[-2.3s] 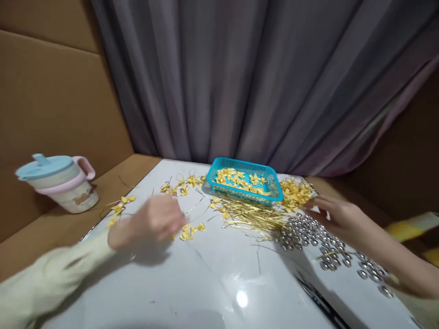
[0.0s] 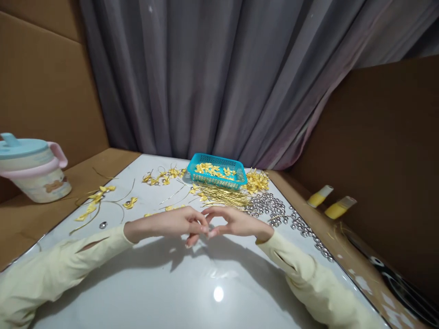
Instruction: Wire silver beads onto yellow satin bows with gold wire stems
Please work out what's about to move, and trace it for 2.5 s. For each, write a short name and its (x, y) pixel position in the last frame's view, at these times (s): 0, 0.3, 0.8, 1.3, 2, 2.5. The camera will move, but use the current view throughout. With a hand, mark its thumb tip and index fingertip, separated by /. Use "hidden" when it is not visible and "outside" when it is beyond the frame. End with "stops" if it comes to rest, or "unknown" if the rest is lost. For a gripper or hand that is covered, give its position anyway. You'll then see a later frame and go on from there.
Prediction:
gold wire stem: (208, 229) (217, 229) (205, 242) (201, 277) (205, 287) (209, 288)
left hand: (207, 231)/(206, 242) (189, 220)/(187, 230) (214, 253)/(218, 251) (228, 264)/(225, 271) (232, 247)/(228, 257) (232, 246)/(235, 260)
right hand: (211, 237)/(201, 220) (218, 229)/(221, 235) (206, 240)/(211, 243) (228, 260)/(217, 264) (241, 257)/(231, 263) (239, 255)/(233, 264)

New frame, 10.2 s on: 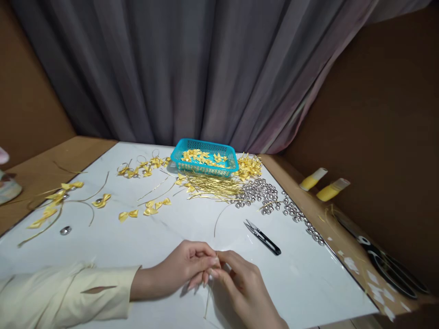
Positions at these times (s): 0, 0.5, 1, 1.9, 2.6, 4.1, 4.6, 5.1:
left hand: (221, 260)/(214, 271) (215, 255)/(213, 267) (214, 254)/(213, 267) (213, 254)/(210, 267) (213, 256)/(211, 268) (212, 252)/(212, 261) stops
right hand: (212, 267)/(209, 267) (217, 262)/(214, 271) (221, 259)/(215, 274) (222, 260)/(221, 274) (221, 261)/(212, 270) (217, 260)/(211, 268) (218, 257)/(212, 261) (222, 255)/(214, 259)

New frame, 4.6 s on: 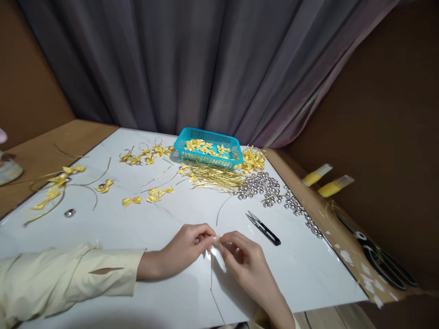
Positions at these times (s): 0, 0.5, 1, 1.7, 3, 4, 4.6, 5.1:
gold wire stem: (211, 277) (211, 276) (212, 276) (213, 276) (219, 241) (220, 240) (206, 258) (206, 260)
silver bead: hidden hidden (217, 241) (219, 238) hidden hidden (224, 237) (225, 237)
left hand: (216, 237)/(214, 246) (216, 236)/(215, 245) (217, 236)/(215, 244) (217, 239)/(217, 232) (214, 243)/(217, 248) (209, 246)/(216, 250) (219, 241)/(219, 251) (218, 241)/(219, 250)
right hand: (221, 244)/(216, 248) (226, 242)/(217, 245) (228, 246)/(214, 242) (229, 244)/(218, 245) (229, 244)/(220, 247) (229, 243)/(219, 246) (232, 241)/(224, 240) (230, 241)/(225, 244)

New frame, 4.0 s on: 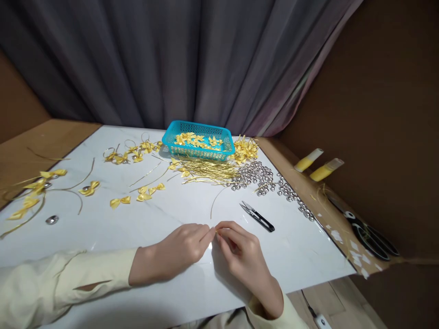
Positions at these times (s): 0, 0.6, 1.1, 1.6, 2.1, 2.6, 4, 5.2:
gold wire stem: (214, 232) (200, 251) (200, 253) (202, 251) (204, 247) (205, 245) (206, 244) (210, 239)
left hand: (203, 240)/(211, 242) (213, 234)/(214, 243) (212, 234)/(214, 243) (211, 234)/(214, 242) (213, 233)/(214, 240) (215, 234)/(215, 240) (215, 236)/(215, 242) (214, 239)/(218, 242)
right hand: (222, 235)/(213, 239) (226, 232)/(218, 232) (223, 233)/(218, 236) (223, 233)/(219, 238) (225, 233)/(221, 235) (225, 236)/(220, 237) (223, 236)/(216, 238) (223, 236)/(213, 240)

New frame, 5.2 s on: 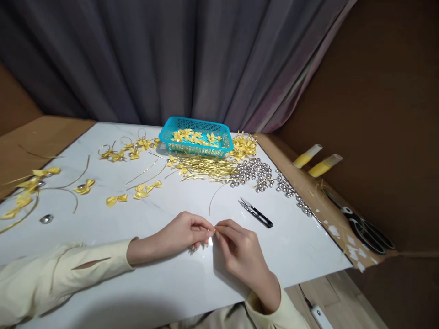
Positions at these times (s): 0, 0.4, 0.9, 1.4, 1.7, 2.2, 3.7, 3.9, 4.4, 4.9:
left hand: (212, 235)/(216, 239) (211, 233)/(213, 237) (212, 234)/(214, 239) (207, 227)/(207, 216) (211, 220)/(208, 217) (213, 230)/(207, 241) (213, 230)/(205, 241) (212, 230)/(205, 242) (212, 229)/(205, 243) (211, 234)/(201, 246)
right hand: (221, 233)/(211, 236) (223, 234)/(213, 232) (220, 235)/(209, 234) (221, 237)/(214, 243) (222, 237)/(216, 243) (222, 238)/(215, 247) (222, 236)/(216, 229) (224, 235)/(221, 214) (220, 238)/(221, 256) (217, 239)/(218, 252)

